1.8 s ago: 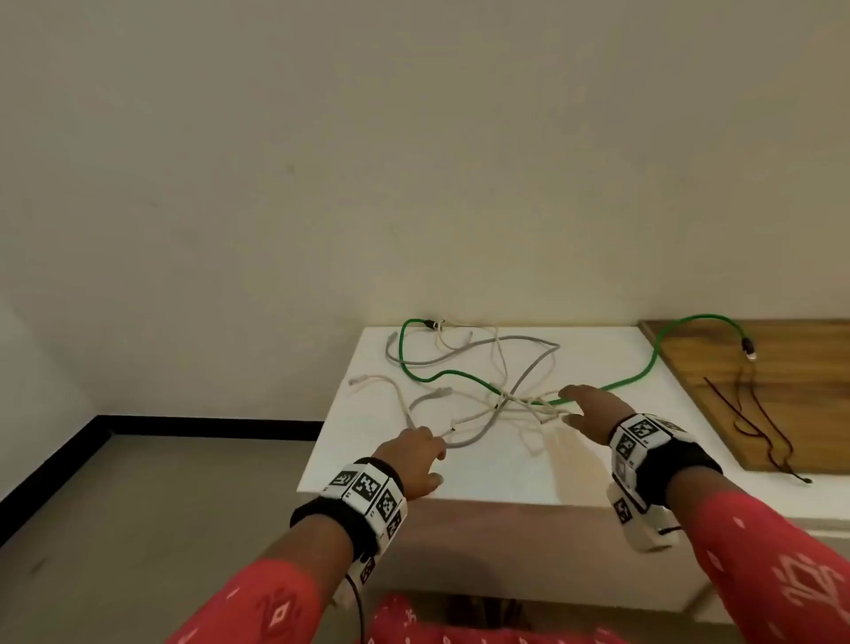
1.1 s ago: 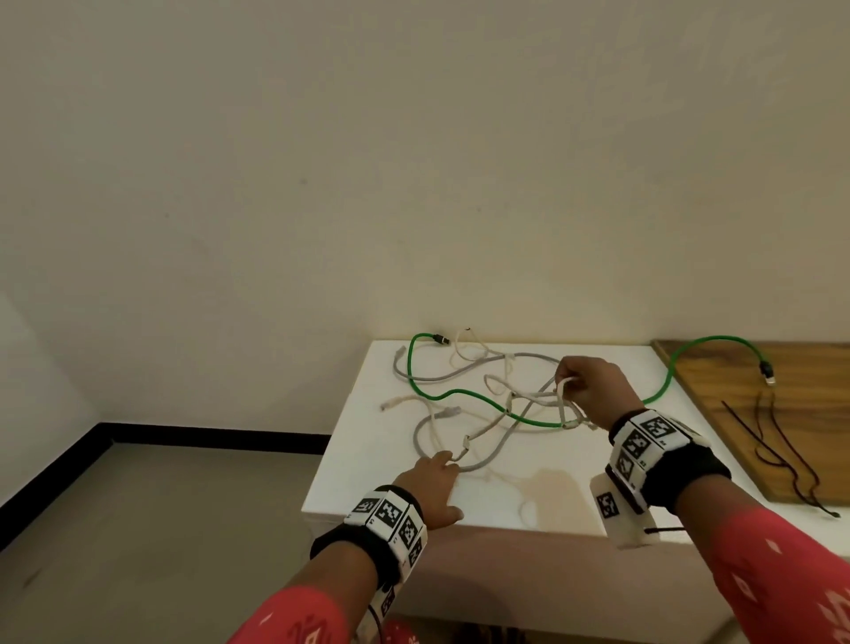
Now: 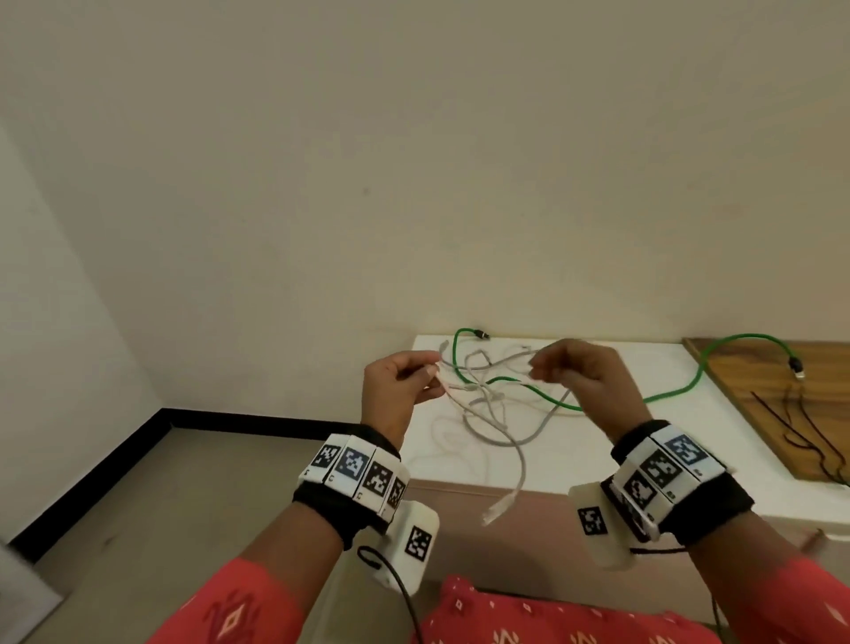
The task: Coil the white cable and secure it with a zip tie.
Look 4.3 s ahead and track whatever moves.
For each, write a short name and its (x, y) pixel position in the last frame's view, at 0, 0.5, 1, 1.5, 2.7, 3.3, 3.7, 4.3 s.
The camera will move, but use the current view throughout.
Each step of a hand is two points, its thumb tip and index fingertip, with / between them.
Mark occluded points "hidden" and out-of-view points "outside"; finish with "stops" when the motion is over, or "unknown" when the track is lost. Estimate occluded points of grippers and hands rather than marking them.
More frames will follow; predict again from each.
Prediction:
white cable: (481, 392) (509, 383) (553, 431) (534, 415) (549, 411) (535, 406) (538, 402) (547, 394)
left hand: (431, 370)/(439, 357) (444, 377)/(452, 373) (536, 459)/(559, 447) (550, 463)/(543, 454) (512, 435)/(515, 440) (518, 504)/(530, 490) (528, 447)/(532, 461) (507, 403)/(513, 418)
right hand: (555, 373)/(533, 363) (591, 363)/(570, 385) (619, 371)/(592, 371) (541, 434)/(541, 454) (628, 386)/(632, 406) (557, 389)/(552, 404) (555, 417)/(546, 424) (564, 425)/(593, 455)

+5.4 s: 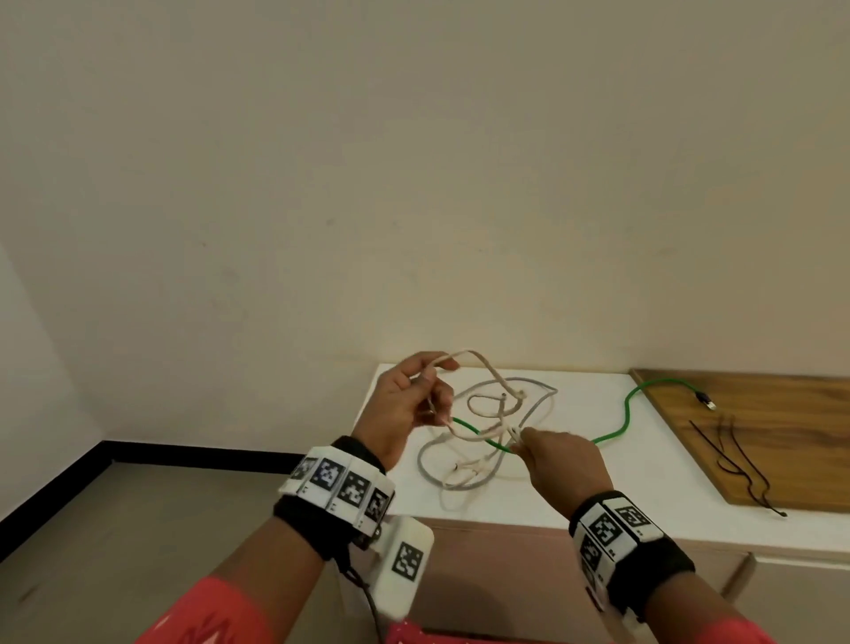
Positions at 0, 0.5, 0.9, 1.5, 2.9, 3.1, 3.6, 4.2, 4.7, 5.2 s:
white cable: (491, 405) (478, 408) (484, 431) (507, 365) (427, 415) (430, 403) (428, 405) (443, 408) (443, 413) (435, 381)
left hand: (433, 365)/(456, 369) (343, 379)/(362, 385) (381, 421)/(393, 437) (444, 315)/(454, 308) (384, 443)/(379, 428) (383, 442)/(383, 426) (383, 451)/(387, 436) (384, 456)/(397, 442) (384, 454)/(398, 447) (361, 421)/(373, 414)
right hand: (515, 437)/(526, 450) (573, 431)/(593, 463) (567, 413)/(575, 444) (541, 423)/(546, 454) (471, 439)/(478, 435) (491, 411)/(493, 407) (478, 396)/(466, 390) (489, 393)/(485, 396) (498, 407)/(501, 405) (460, 403)/(477, 397)

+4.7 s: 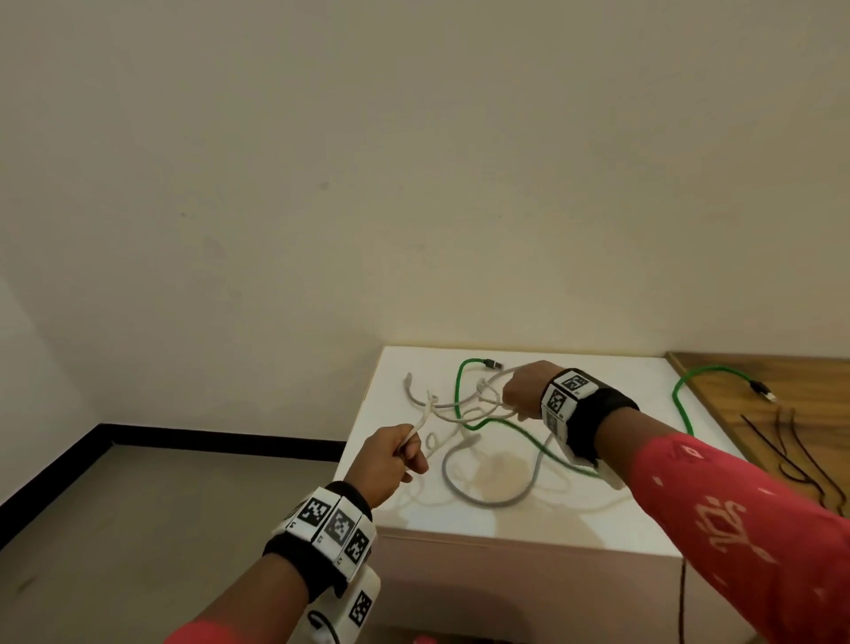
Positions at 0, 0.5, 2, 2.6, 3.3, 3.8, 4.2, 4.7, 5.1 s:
white cable: (458, 414) (449, 380) (512, 480) (569, 478) (459, 514) (539, 497) (591, 467) (526, 510) (519, 569)
left hand: (389, 463)/(406, 459) (361, 426)/(374, 421) (412, 442)/(396, 492) (473, 531)/(483, 538) (437, 466)/(427, 460) (441, 471)/(443, 510) (477, 546)/(498, 511) (497, 532)/(448, 531) (480, 499)/(442, 523)
right hand: (522, 406)/(525, 402) (479, 406)/(500, 399) (537, 448)/(570, 497) (606, 398)/(582, 422) (470, 513)/(508, 570) (574, 438)/(573, 481) (638, 404)/(629, 427) (519, 501)/(528, 542) (529, 494)/(555, 572)

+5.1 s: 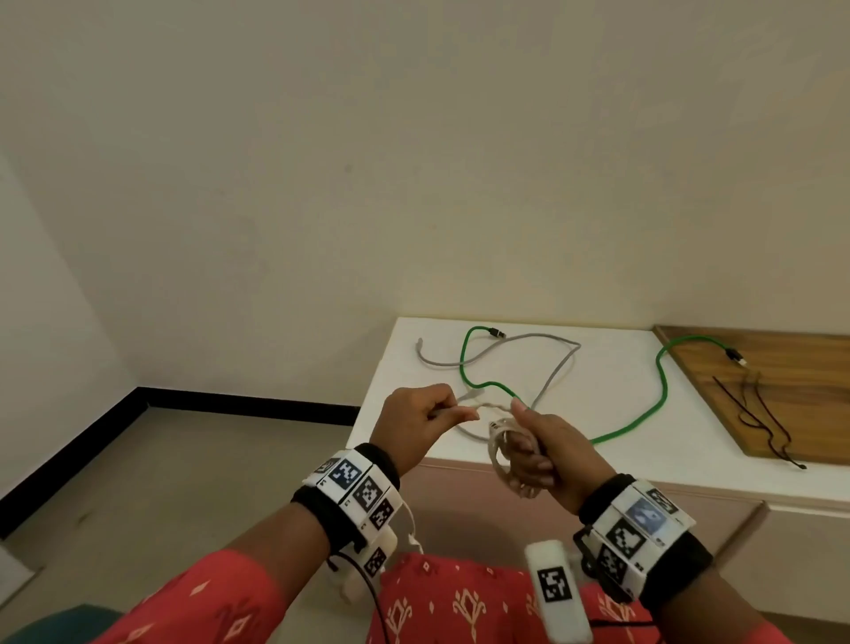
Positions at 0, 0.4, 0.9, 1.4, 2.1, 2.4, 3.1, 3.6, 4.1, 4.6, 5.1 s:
white cable: (505, 449) (548, 401) (562, 392) (495, 446) (529, 428) (516, 431) (528, 414) (531, 393) (471, 437) (457, 469) (460, 486)
left hand: (478, 404)/(448, 423) (469, 413)/(478, 442) (481, 477)/(504, 455) (491, 454)/(462, 450) (481, 437)/(469, 461) (462, 439)/(465, 443) (468, 424)/(471, 428) (492, 455)/(495, 465) (454, 486)/(450, 494) (437, 402)/(435, 413) (306, 336)/(320, 341)
right hand: (514, 394)/(530, 446) (589, 362)/(552, 376) (573, 366)/(553, 379) (489, 426)/(503, 468) (530, 388)/(551, 433) (514, 390)/(539, 438) (553, 358)/(567, 396) (557, 355)/(535, 365) (461, 442)/(472, 459) (442, 490)/(467, 494) (449, 504)/(485, 504)

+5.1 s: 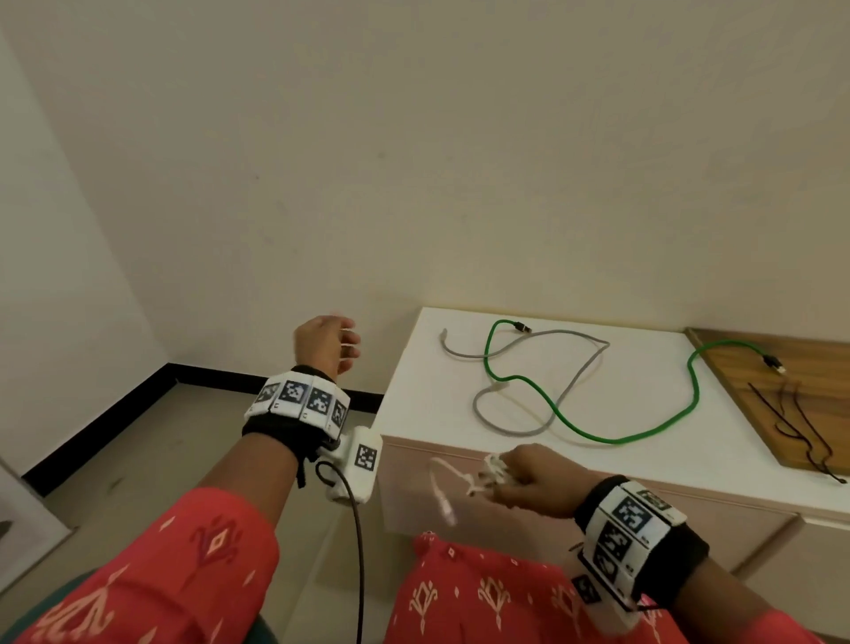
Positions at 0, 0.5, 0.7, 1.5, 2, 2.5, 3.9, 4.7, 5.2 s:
white cable: (489, 474) (536, 417) (524, 435) (578, 392) (568, 388) (573, 411) (550, 491) (527, 467) (573, 433)
left hand: (340, 319)/(354, 324) (473, 380)/(482, 401) (476, 376)/(477, 402) (530, 424)/(527, 404) (516, 422)/(528, 421) (556, 435)/(552, 435) (548, 435)/(537, 434) (535, 399)/(519, 400) (573, 418)/(579, 417)
right hand: (478, 491)/(514, 494) (534, 394)/(558, 422) (535, 393)/(550, 424) (597, 358)/(588, 369) (609, 353)/(594, 361) (558, 385)/(553, 406) (526, 420)/(511, 460) (542, 397)/(519, 441) (601, 375)/(580, 413)

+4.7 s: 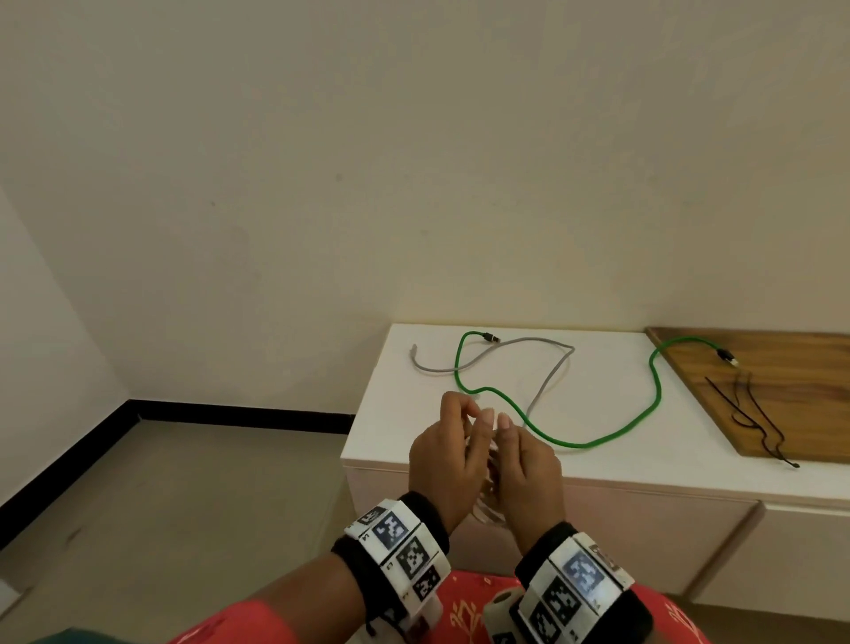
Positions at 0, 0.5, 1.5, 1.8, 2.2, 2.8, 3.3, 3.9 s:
white cable: (491, 485) (537, 445) (578, 427) (574, 428) (571, 430) (566, 425) (558, 433) (569, 425)
black zip tie: (768, 418) (768, 418) (768, 418) (766, 402) (764, 397) (750, 386) (725, 390) (680, 492)
black zip tie: (730, 402) (730, 402) (730, 402) (730, 402) (730, 402) (714, 381) (677, 371) (704, 381)
black zip tie: (749, 418) (749, 418) (749, 418) (749, 418) (749, 418) (768, 437) (779, 429) (797, 417)
left hand: (494, 415)/(480, 416) (535, 430)/(542, 428) (565, 409)/(573, 415) (561, 411)/(569, 413) (559, 415)/(569, 416) (552, 410)/(561, 412) (547, 414)/(551, 422) (555, 408)/(561, 418)
right hand: (502, 412)/(483, 458) (560, 384)/(542, 423) (765, 434)/(765, 435) (760, 442)/(783, 442) (756, 438)/(773, 435) (731, 389)/(730, 382) (721, 394)/(703, 382) (636, 407)/(631, 397)

